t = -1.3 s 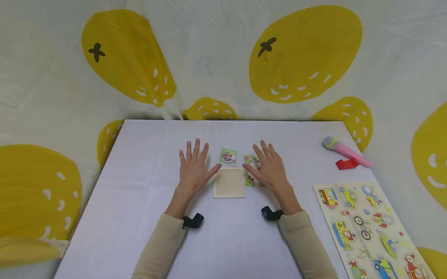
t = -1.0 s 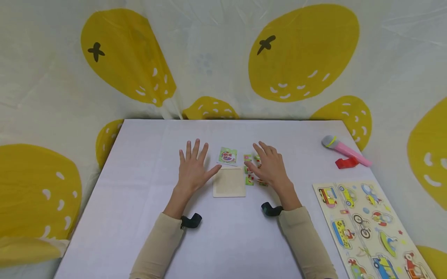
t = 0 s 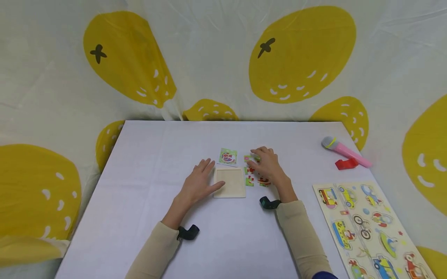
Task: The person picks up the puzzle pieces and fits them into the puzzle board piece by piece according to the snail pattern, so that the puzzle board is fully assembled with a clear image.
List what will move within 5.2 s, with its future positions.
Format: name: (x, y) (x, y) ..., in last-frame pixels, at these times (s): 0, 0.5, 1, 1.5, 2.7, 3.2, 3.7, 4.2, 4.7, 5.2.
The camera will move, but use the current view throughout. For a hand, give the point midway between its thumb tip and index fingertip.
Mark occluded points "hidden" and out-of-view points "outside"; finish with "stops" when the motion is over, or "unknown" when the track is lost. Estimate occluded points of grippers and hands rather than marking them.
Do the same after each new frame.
green and pink corner puzzle piece: (248, 158) (247, 159) (248, 159) (249, 158) (240, 161) (230, 166) (224, 171) stops
left hand: (222, 173) (225, 181) (223, 183) unknown
right hand: (253, 157) (253, 158) (254, 159) (255, 158) (246, 159) (238, 164) (230, 170) (228, 171) stops

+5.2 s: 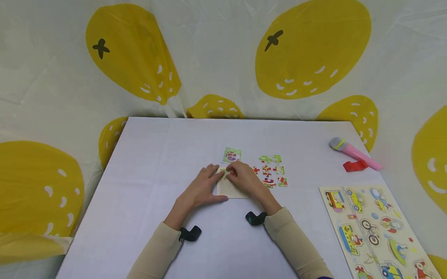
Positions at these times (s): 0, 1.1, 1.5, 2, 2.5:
right hand: (231, 174) (244, 163) (254, 159) (265, 156) (272, 157)

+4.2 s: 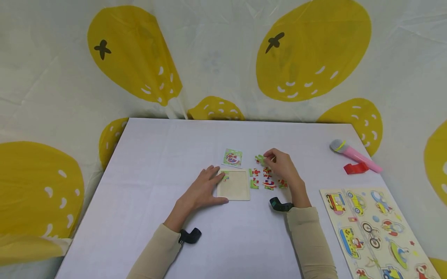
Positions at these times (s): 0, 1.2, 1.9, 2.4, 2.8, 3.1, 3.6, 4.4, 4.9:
green edge puzzle piece: (261, 160) (237, 171) (233, 174) stops
right hand: (269, 158) (245, 170) (240, 172) (240, 174) (239, 174) (239, 173) (246, 167) (267, 158) (276, 156)

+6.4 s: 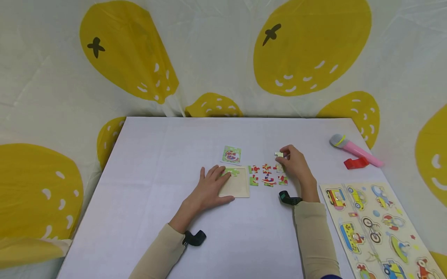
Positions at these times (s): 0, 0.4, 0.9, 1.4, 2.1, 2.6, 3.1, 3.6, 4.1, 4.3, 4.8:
green corner puzzle piece: (279, 155) (279, 156) (272, 155) (263, 157) (248, 165) (241, 170) stops
right hand: (284, 155) (287, 152) (280, 152) (270, 153) (254, 162) (248, 167) (248, 169) (244, 171) stops

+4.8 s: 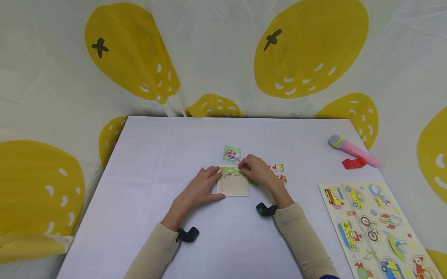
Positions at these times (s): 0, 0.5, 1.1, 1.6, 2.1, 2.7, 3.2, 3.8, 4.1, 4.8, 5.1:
green and red edge puzzle piece: hidden hidden (252, 169) (253, 168) (254, 168) (253, 165) (249, 167) (235, 174) (229, 178) (226, 179) (225, 180)
right hand: (244, 171) (248, 170) (259, 167) (259, 168) (260, 168) (260, 166) (256, 165) (243, 172) (237, 177) (232, 178) (231, 180)

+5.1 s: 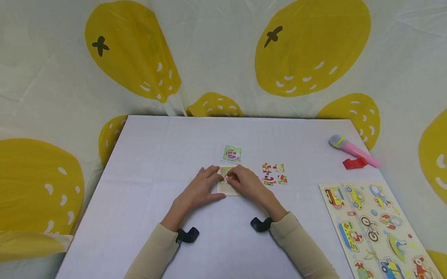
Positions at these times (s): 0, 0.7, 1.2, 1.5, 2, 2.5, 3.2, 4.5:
right hand: (232, 179) (231, 180) (231, 180) (232, 179) (242, 172) (253, 166) (269, 164) (273, 162)

